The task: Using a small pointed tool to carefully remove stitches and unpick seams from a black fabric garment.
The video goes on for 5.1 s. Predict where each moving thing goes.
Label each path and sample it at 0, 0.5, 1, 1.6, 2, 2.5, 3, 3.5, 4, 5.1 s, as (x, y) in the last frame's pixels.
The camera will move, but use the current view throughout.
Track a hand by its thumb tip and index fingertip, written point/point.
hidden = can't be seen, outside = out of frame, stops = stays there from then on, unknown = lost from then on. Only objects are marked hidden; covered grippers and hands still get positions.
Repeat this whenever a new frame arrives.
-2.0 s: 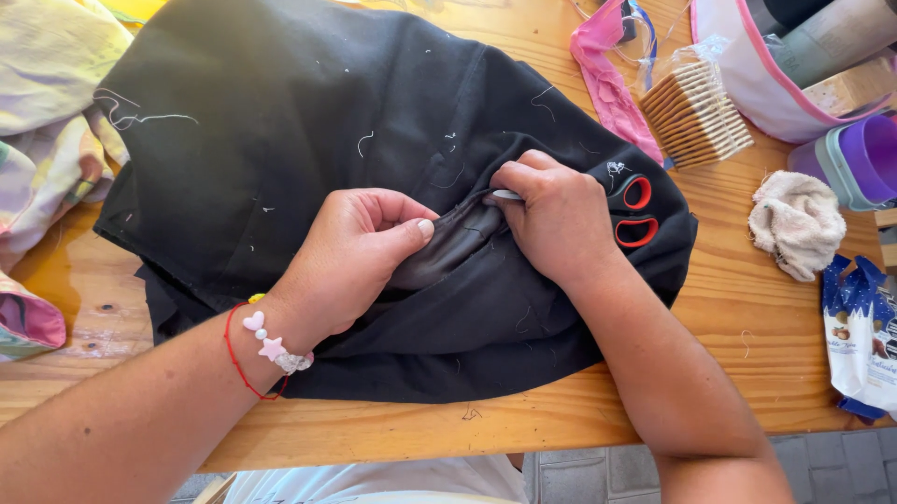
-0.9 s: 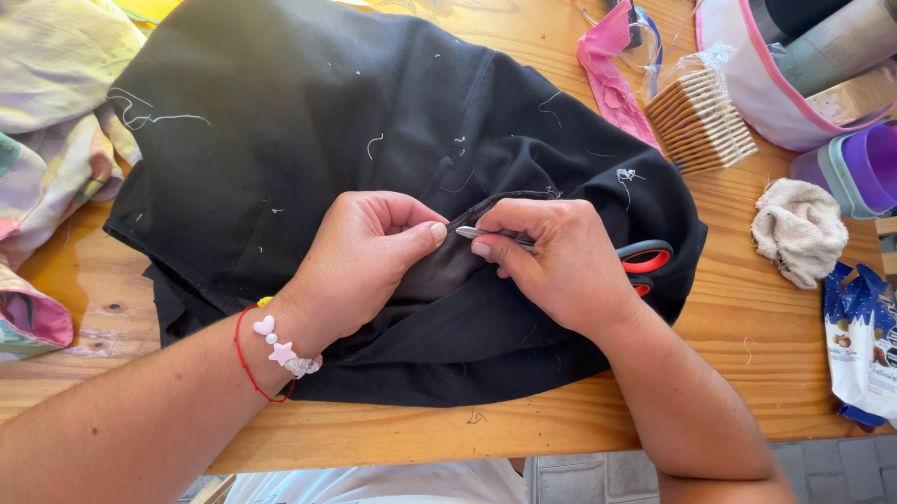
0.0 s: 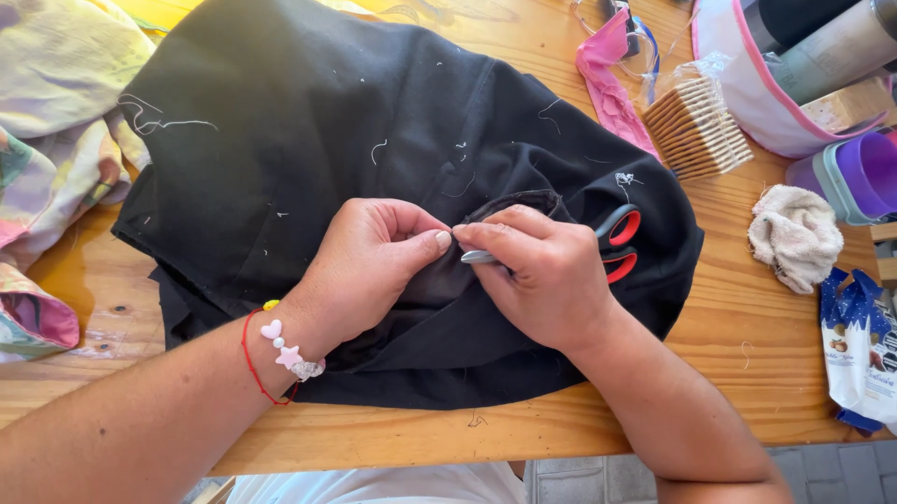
scissors with red and gray handles: (605, 246) (596, 244) (616, 228) (533, 248) (600, 242) (617, 237) (604, 239) (608, 240) (620, 233) (658, 235)
left hand: (439, 238)/(453, 239) (433, 236)/(442, 252) (421, 226)/(441, 235) (434, 240)/(441, 237) (436, 236)/(450, 239) (438, 236)/(453, 244) (438, 226)/(459, 247) (450, 240)/(461, 258) (442, 237)/(459, 257) (380, 183)/(385, 224)
right hand: (470, 241)/(462, 241) (469, 236)/(472, 244) (473, 233)/(471, 227) (492, 240)/(495, 243) (454, 246)/(474, 230) (484, 201)/(513, 211) (459, 229)/(479, 238) (479, 202)/(507, 216) (488, 225)/(492, 236) (527, 238)/(517, 248)

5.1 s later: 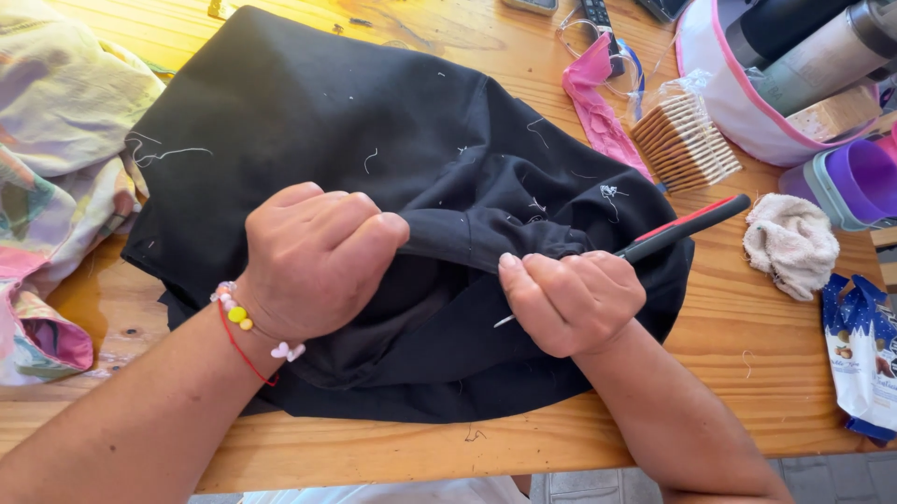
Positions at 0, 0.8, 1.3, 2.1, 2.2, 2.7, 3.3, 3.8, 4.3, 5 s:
black fabric garment: (399, 193) (404, 194) (405, 193) (400, 195) (398, 198) (420, 199) (399, 191) (396, 181) (409, 210) (406, 168)
scissors with red and gray handles: (639, 249) (633, 239) (614, 226) (577, 249) (570, 247) (570, 235) (592, 234) (558, 253) (549, 258) (528, 233)
left hand: (371, 208)/(378, 246) (367, 220)/(350, 222) (442, 243)/(442, 258) (395, 250)/(435, 263) (419, 276)/(444, 256) (413, 209)/(374, 233) (440, 258)/(396, 266) (441, 244)/(409, 247) (397, 188)/(381, 207) (460, 268)/(424, 224)
right hand: (515, 255)/(507, 265) (505, 237)/(506, 243) (499, 219)/(499, 237) (470, 265)/(463, 263) (471, 273)/(455, 270) (522, 284)/(472, 270) (504, 235)/(490, 230) (440, 275)/(456, 269) (458, 289)/(464, 315) (503, 215)/(496, 214)

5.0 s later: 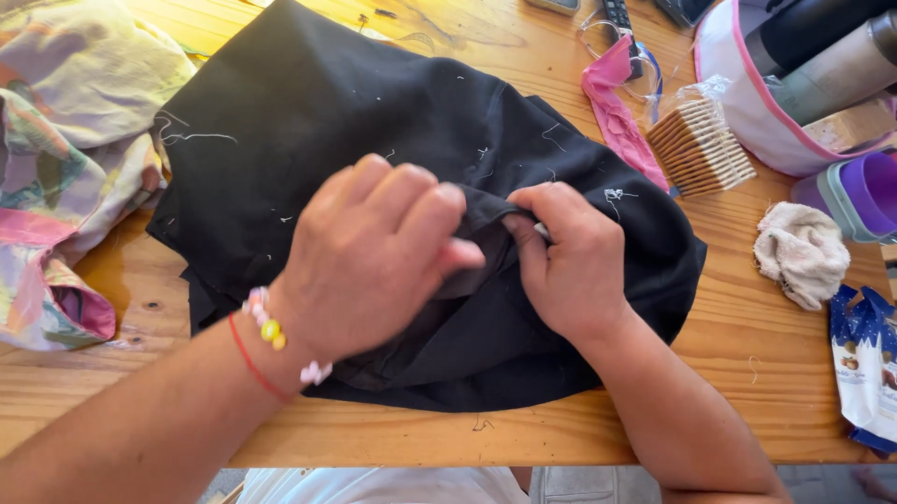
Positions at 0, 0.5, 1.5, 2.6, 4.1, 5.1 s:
black fabric garment: (428, 161) (416, 199) stops
scissors with red and gray handles: (542, 231) (631, 242) (580, 229) stops
left hand: (481, 259)/(444, 216) (450, 254)/(466, 263) (450, 243)/(464, 255) (446, 249)/(467, 252) (457, 260)/(464, 259) (455, 261)/(463, 255)
right hand: (518, 212)/(511, 210) (504, 218)/(515, 210) (483, 252)/(469, 254) (474, 252)/(470, 253) (488, 243)/(483, 248) (495, 239)/(485, 249)

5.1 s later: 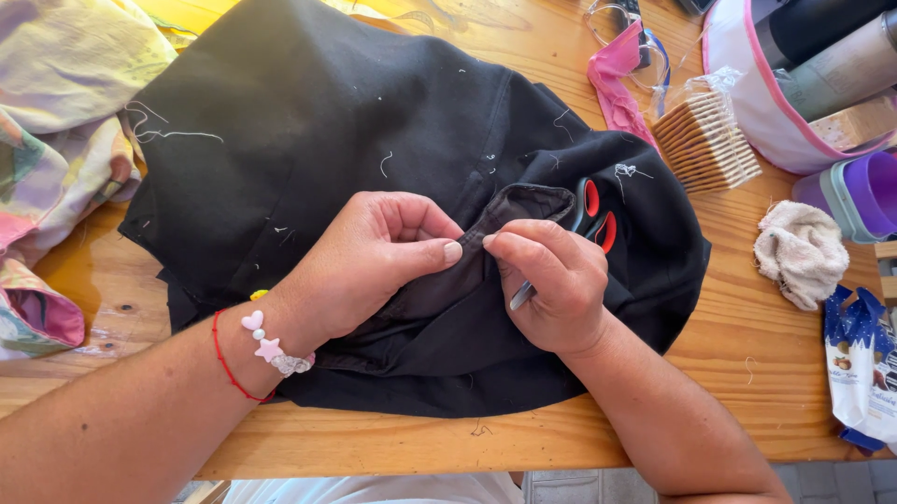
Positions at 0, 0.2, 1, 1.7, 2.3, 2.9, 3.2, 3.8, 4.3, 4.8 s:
black fabric garment: (411, 183) (410, 184) (411, 183) (413, 188) (412, 185) (416, 185) (423, 181) (431, 186) (417, 190) (416, 193)
scissors with red and gray handles: (586, 224) (586, 224) (586, 225) (587, 226) (588, 229) (606, 214) (641, 211) (636, 245) (589, 227) (585, 225)
left hand: (453, 253)/(462, 247) (456, 251)/(467, 243) (456, 249)/(467, 239) (459, 262)/(471, 259) (443, 233)/(458, 247) (460, 264)/(463, 265) (425, 241)/(448, 256) (453, 255)/(466, 253) (460, 267)/(465, 250) (461, 272)/(467, 252)
right hand: (497, 232)/(487, 242) (495, 234)/(481, 238) (495, 242)/(482, 252) (485, 242)/(484, 255) (499, 245)/(494, 261) (519, 228)/(498, 201) (526, 211)/(527, 210) (498, 282)/(505, 274) (493, 267)/(483, 263) (496, 263)/(480, 263)

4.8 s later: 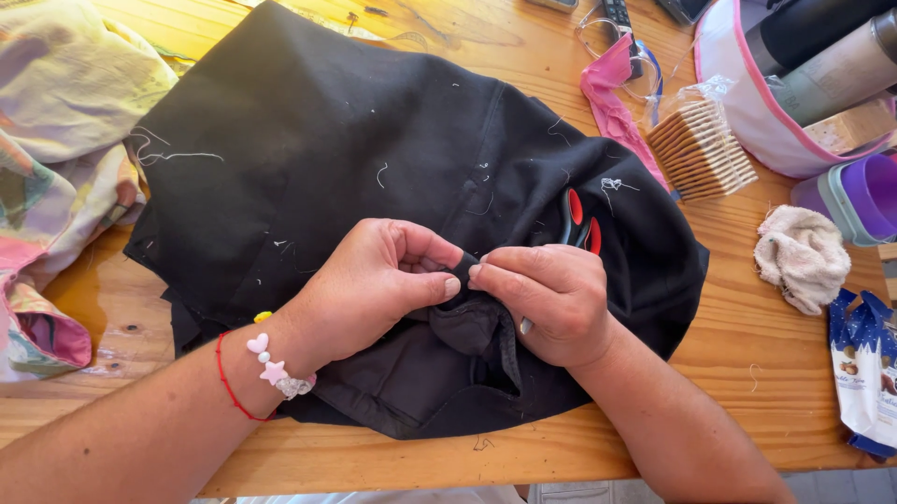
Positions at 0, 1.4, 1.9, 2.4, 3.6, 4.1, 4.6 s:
black fabric garment: (412, 207) (415, 196) (413, 197) (442, 201) (417, 198) stops
scissors with red and gray handles: (577, 235) (558, 280) (656, 208) (644, 294) (598, 230) stops
left hand: (459, 283)/(464, 263) (453, 275)/(471, 278) (428, 273)/(445, 298) (426, 256)/(431, 238) (456, 264)/(470, 256) stops
right hand: (491, 275)/(476, 274) (522, 254)/(504, 267) (582, 251)/(542, 237) (504, 326)/(508, 320) (503, 254)/(482, 261) (495, 254)/(480, 267) (488, 257)/(479, 261)

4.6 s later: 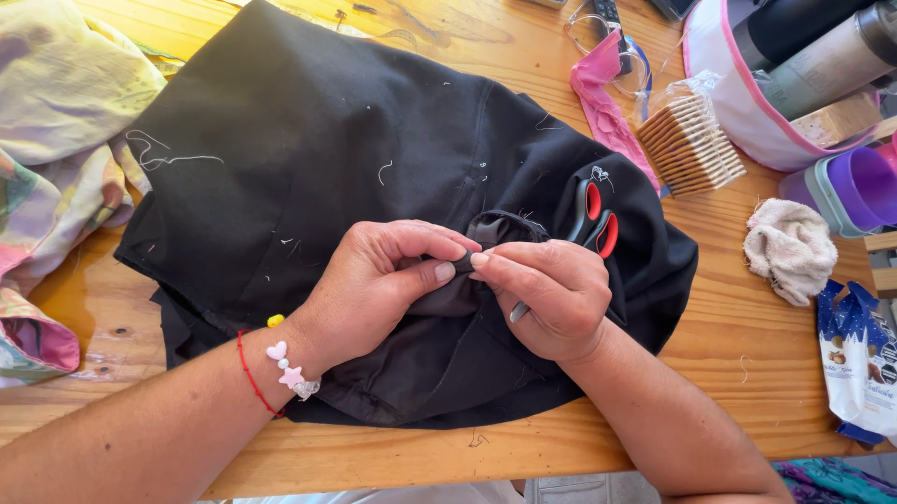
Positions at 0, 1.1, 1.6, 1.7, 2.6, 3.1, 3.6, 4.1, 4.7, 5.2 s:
black fabric garment: (408, 203) (407, 201) (406, 194) (407, 193) (407, 197) (415, 177) (407, 195) (407, 186) (409, 198) (407, 198)
scissors with red and gray handles: (587, 231) (586, 228) (570, 240) (582, 227) (564, 230) (561, 245) (529, 269) (567, 264) (579, 234) (579, 236)
left hand: (456, 270)/(472, 260) (456, 272)/(469, 275) (444, 253)/(462, 251) (441, 250)/(463, 249) (441, 250)/(471, 258) (431, 226)/(459, 228) (449, 265)/(472, 266) (433, 241)/(453, 245) (439, 270)/(460, 257) (438, 268)/(460, 265)
right hand: (485, 259)/(476, 264) (481, 255)/(483, 263) (479, 290)/(478, 286) (461, 295)/(499, 250) (499, 252)/(481, 265) (490, 282)/(488, 294) (495, 261)/(461, 220) (435, 315)/(452, 298) (473, 268)/(478, 255) (495, 262)/(470, 270)

